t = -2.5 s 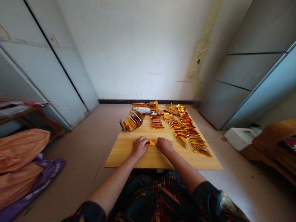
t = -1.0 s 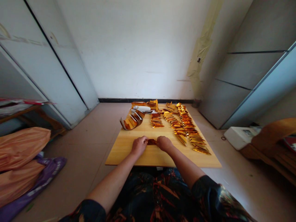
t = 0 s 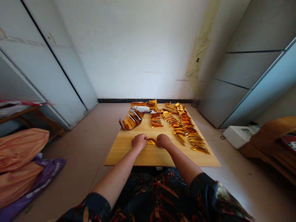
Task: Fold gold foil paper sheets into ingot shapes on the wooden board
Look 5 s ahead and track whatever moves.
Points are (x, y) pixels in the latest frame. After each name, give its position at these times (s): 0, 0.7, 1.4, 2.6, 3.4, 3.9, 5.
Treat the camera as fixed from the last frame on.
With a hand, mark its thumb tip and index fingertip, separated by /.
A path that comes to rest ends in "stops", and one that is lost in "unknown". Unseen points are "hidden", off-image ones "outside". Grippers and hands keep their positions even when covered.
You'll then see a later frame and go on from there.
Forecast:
left hand: (145, 141)/(147, 140) (148, 143)/(152, 143) (149, 141)/(151, 142) (148, 140)/(148, 141) (152, 142)/(150, 145) (152, 142)/(150, 146) (151, 145)/(153, 145)

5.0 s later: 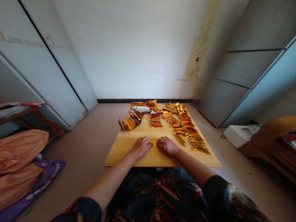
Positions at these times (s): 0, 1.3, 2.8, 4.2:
right hand: (158, 146)/(158, 146) (151, 145)/(156, 141) (162, 145)/(161, 143) (159, 145)/(157, 143)

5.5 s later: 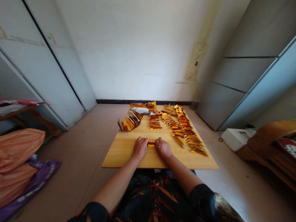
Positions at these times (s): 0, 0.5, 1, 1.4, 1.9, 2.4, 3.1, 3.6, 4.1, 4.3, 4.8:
gold foil paper sheet: (152, 143) (151, 142) (151, 142) (151, 143) (151, 142) (151, 142) (152, 142) (152, 142) (153, 141) (155, 137) (157, 131)
left hand: (146, 143)/(148, 143) (147, 142)/(147, 144) (147, 141)/(147, 143) (147, 142)/(147, 143) (148, 141)/(147, 142) (147, 141)/(147, 142) (146, 143)/(146, 144) (147, 144)/(147, 142) (145, 143)/(145, 144) (148, 138)/(148, 140) (150, 132)/(150, 133)
right hand: (157, 143)/(157, 144) (154, 143)/(155, 142) (155, 141)/(155, 142) (156, 141)/(156, 142) (151, 141)/(155, 141) (157, 140)/(157, 141) (157, 143)/(159, 142) (157, 144)/(159, 142) (160, 141)/(161, 144) (162, 137)/(162, 139) (163, 130)/(163, 133)

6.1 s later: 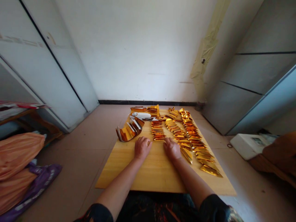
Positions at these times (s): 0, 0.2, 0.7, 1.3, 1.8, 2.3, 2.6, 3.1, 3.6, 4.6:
gold foil paper sheet: hidden hidden hidden hidden (120, 134) (139, 143) (152, 155) (157, 161) (155, 160) (157, 153)
left hand: (150, 142)/(149, 142) (138, 139)/(137, 139) (128, 138)/(130, 141) (127, 138)/(129, 141) (127, 138)/(127, 140) (135, 141)/(133, 137) (147, 152)/(143, 140) (148, 159)/(154, 153) (149, 160)/(156, 154) (153, 155)/(156, 151)
right hand: (165, 142)/(164, 142) (160, 148)/(159, 149) (160, 148)/(159, 150) (160, 147)/(159, 149) (160, 148)/(159, 149) (158, 144)/(156, 145) (158, 146)/(158, 139) (162, 153)/(159, 149) (164, 176)/(160, 161) (162, 150)/(160, 148)

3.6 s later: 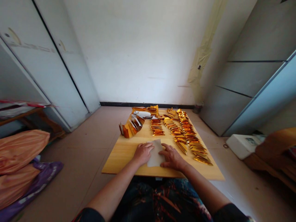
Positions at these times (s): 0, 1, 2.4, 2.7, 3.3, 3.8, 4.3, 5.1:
gold foil paper sheet: (154, 153) (157, 146) (153, 146) stops
left hand: (149, 153)/(155, 147) (153, 148)/(155, 145) (148, 146)/(151, 140) (148, 146)/(150, 145) (151, 148)/(150, 147) stops
right hand: (162, 166)/(159, 154) (161, 143)/(159, 142) unknown

